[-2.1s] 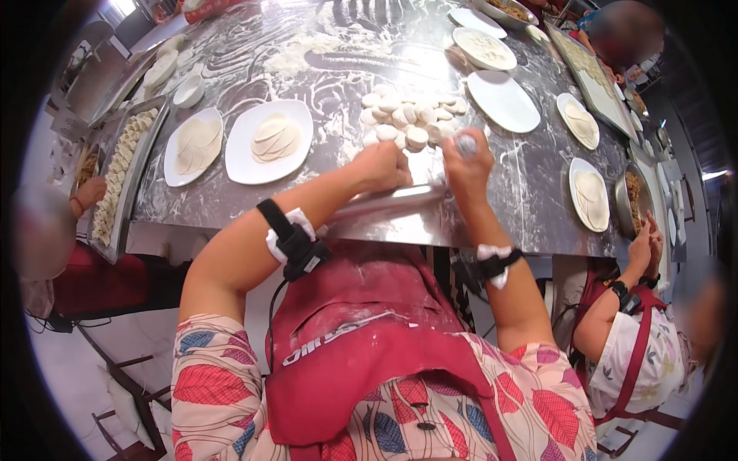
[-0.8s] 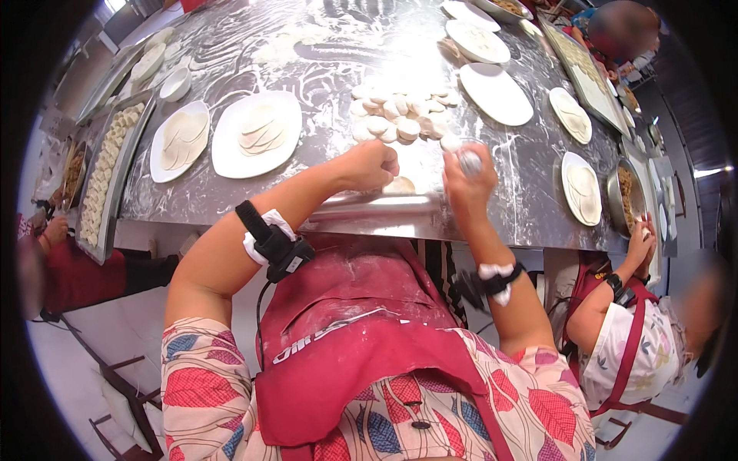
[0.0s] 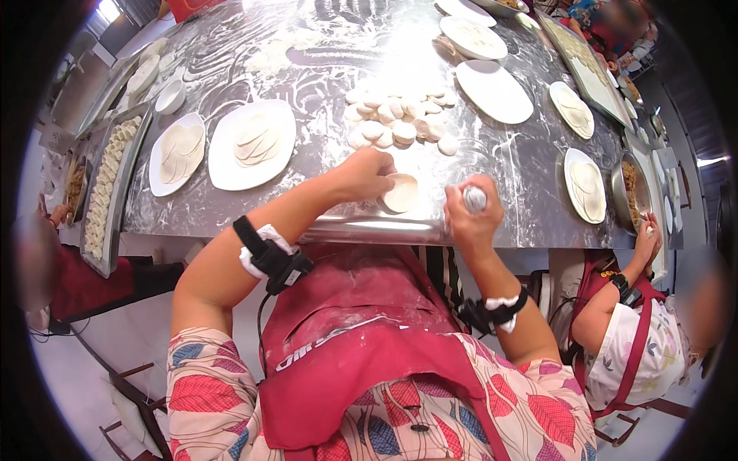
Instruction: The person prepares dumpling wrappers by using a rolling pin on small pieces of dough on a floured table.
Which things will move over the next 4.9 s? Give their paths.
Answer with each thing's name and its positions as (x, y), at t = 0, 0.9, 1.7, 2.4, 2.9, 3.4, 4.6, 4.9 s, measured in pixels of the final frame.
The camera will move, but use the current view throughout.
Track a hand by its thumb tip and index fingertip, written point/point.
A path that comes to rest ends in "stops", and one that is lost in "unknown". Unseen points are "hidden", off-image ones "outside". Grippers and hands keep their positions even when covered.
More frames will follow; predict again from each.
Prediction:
steel rolling pin with upright handle: (376, 229) (376, 221) (374, 200) (370, 221) (371, 224) (370, 224) (380, 200) (376, 209)
round dough piece: (400, 192) (398, 192) (399, 178) (260, 134) stops
round dough piece: hidden hidden hidden (360, 139) (379, 135) (370, 183) (393, 185) (397, 188)
left hand: (390, 185)/(389, 184) (395, 180)/(388, 180) (395, 175)/(390, 176) (231, 123)/(225, 124) (375, 135)/(358, 130) (366, 180)/(368, 172) (391, 175)/(385, 173) (387, 182)/(382, 180)
right hand: (445, 182)/(460, 179) (444, 167)/(460, 166) (437, 135)/(452, 133) (450, 179)/(463, 179) (447, 183)/(460, 181) (445, 178)/(458, 176) (436, 142)/(451, 141) (437, 148)/(452, 147)

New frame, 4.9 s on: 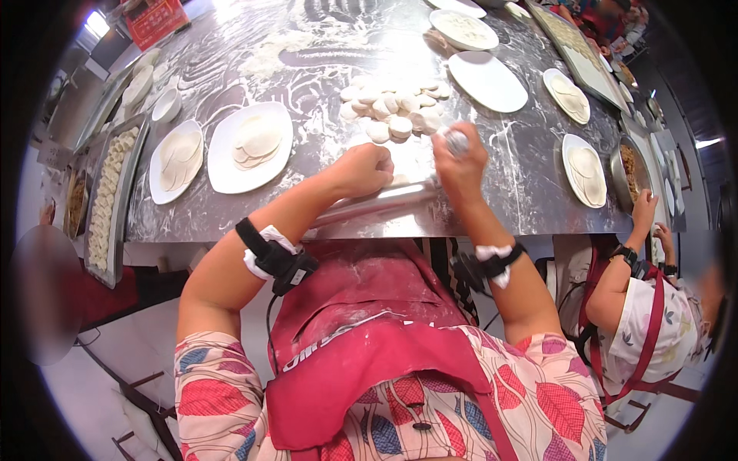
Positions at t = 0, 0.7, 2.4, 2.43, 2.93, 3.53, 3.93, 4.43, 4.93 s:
steel rolling pin with upright handle: (377, 203) (376, 222) (376, 197) (378, 202) (373, 222) (373, 221) (374, 223) (376, 213) (375, 214)
round dough piece: (397, 181) (400, 188) (401, 170) (399, 177) (288, 149) (236, 165) stops
round dough piece: hidden hidden hidden hidden (366, 146) (363, 147) (368, 165) (367, 187) (383, 178)
left hand: (387, 177)/(382, 175) (390, 180)/(384, 181) (395, 173)/(390, 172) (396, 174)/(391, 171) (286, 146)/(282, 135) (353, 139)/(337, 139) (372, 162)/(364, 148) (376, 186)/(366, 165) (388, 180)/(386, 171)
right hand: (435, 140)/(449, 138) (444, 168)/(458, 164) (438, 133)/(451, 131) (442, 140)/(454, 137) (454, 174)/(465, 176) (448, 178)/(461, 176) (441, 172)/(456, 171) (437, 160)/(450, 160) (438, 165)/(452, 163)

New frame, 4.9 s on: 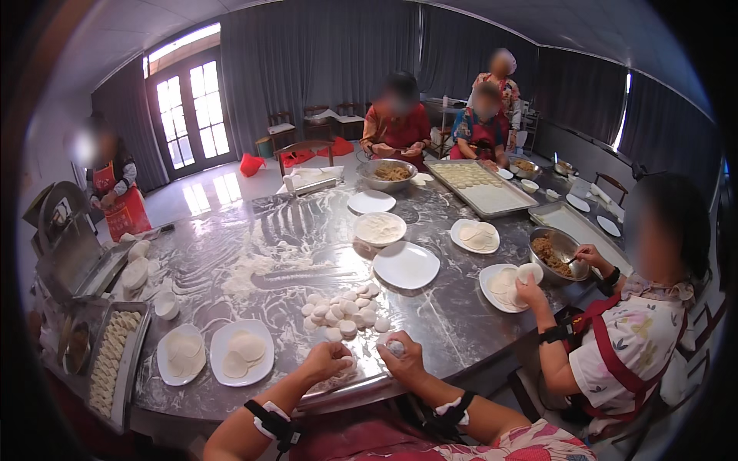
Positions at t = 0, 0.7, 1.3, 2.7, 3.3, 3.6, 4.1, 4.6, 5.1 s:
steel rolling pin with upright handle: (344, 392) (352, 379) (356, 387) (341, 380) (344, 387) (340, 382) (356, 373) (343, 384) (348, 396)
right hand: (378, 347)/(387, 342) (372, 329)/(377, 327) (382, 335)/(386, 331) (364, 327)/(373, 320) (373, 340)/(382, 334) (363, 330)/(371, 322) (375, 325)/(379, 320) (374, 328)/(382, 324) (383, 343)/(392, 339)

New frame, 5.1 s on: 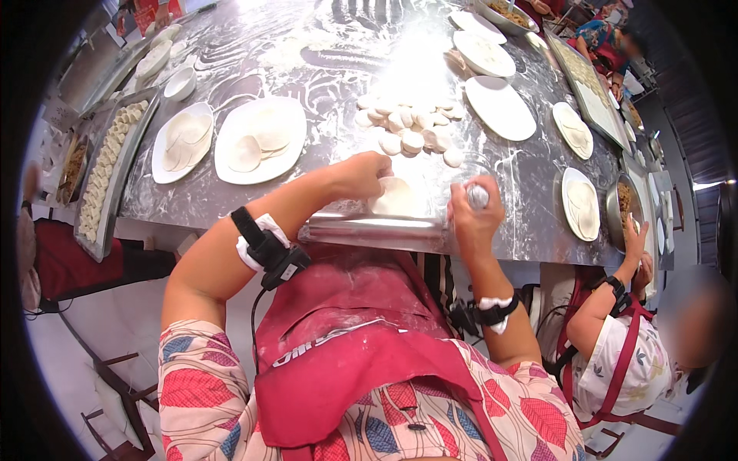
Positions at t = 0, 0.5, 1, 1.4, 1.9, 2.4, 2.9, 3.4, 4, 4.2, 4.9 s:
steel rolling pin with upright handle: (378, 229) (381, 232) (373, 223) (381, 229) (390, 214) (383, 199) (383, 204) (356, 209) (322, 212) (335, 212) (380, 210)
round dough piece: (393, 197) (396, 196) (254, 131) stops
left hand: (382, 184)/(386, 181) (396, 188)/(391, 177) (245, 110)/(239, 111) (208, 234)/(205, 224) (330, 160)/(322, 153) (405, 212)/(405, 198) (409, 206)/(403, 199) (394, 210)/(395, 197) (405, 214)/(402, 202) (401, 217)/(401, 204) (390, 219)/(396, 203)
right hand: (451, 183)/(464, 183) (458, 189)/(470, 189) (459, 182)/(469, 184) (461, 195)/(471, 196) (459, 179)/(469, 178) (491, 180)/(509, 158) (545, 244)/(553, 223) (530, 343)/(478, 284) unknown

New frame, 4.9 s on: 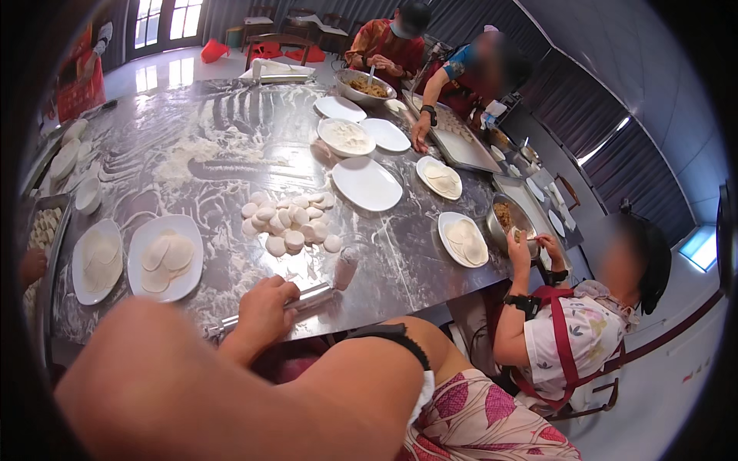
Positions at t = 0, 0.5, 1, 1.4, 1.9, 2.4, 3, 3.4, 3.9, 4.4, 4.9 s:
steel rolling pin with upright handle: (279, 309) (278, 310) (280, 306) (285, 307) (293, 316) (296, 312) (292, 306) (285, 303) (270, 305) stops
left hand: (290, 314)/(291, 298) (292, 310)/(292, 297) (288, 311)/(287, 298) (294, 280)/(295, 254) (308, 268)/(309, 254) (311, 255)/(311, 248) (302, 264)/(301, 256) (283, 262)/(278, 256) (216, 190)/(203, 171) (422, 376)/(440, 331) (429, 406)/(449, 365)
right hand: outside/(253, 457) (366, 280)/(343, 276) (317, 240)/(319, 223) (320, 260)/(304, 247) (360, 277)/(345, 264) (350, 269)/(352, 253) (344, 266)/(347, 248) (336, 249)/(336, 240) (355, 161)/(356, 155) (353, 155)/(357, 148) (346, 169)/(350, 157)

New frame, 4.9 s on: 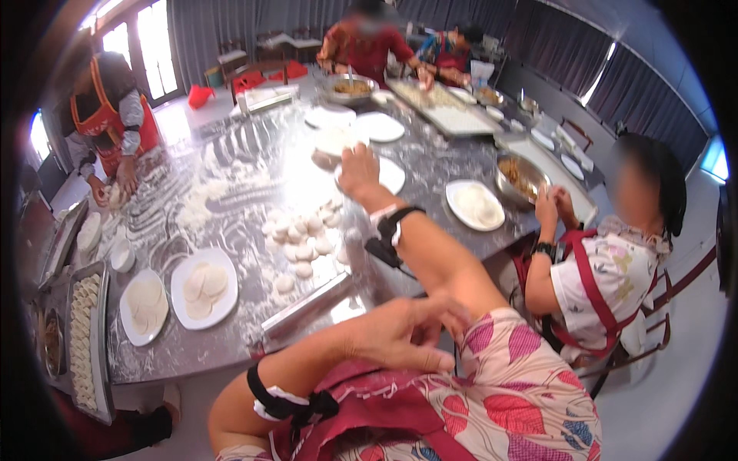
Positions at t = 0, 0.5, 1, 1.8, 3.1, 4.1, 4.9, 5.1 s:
steel rolling pin with upright handle: (307, 304) (307, 304) (307, 304) (314, 317) (324, 318) (321, 319) (322, 323) (316, 304)
round dough piece: (284, 282) (284, 282) (284, 282) (292, 290) (322, 294) (321, 293) (323, 294) (323, 282)
left hand: (446, 366)/(463, 324) (441, 374)/(471, 340) (268, 252)/(269, 251) (301, 289)/(286, 274) (317, 290)/(314, 288) (311, 289)/(310, 289) (313, 287)/(310, 288) (316, 283)/(313, 283)
right hand: (345, 168)/(346, 156) (344, 174)/(346, 162) (346, 238)/(345, 236) (353, 261)/(358, 256) (349, 260)/(359, 257) (348, 255)/(360, 252) (351, 260)/(362, 255) (336, 242)/(347, 237)

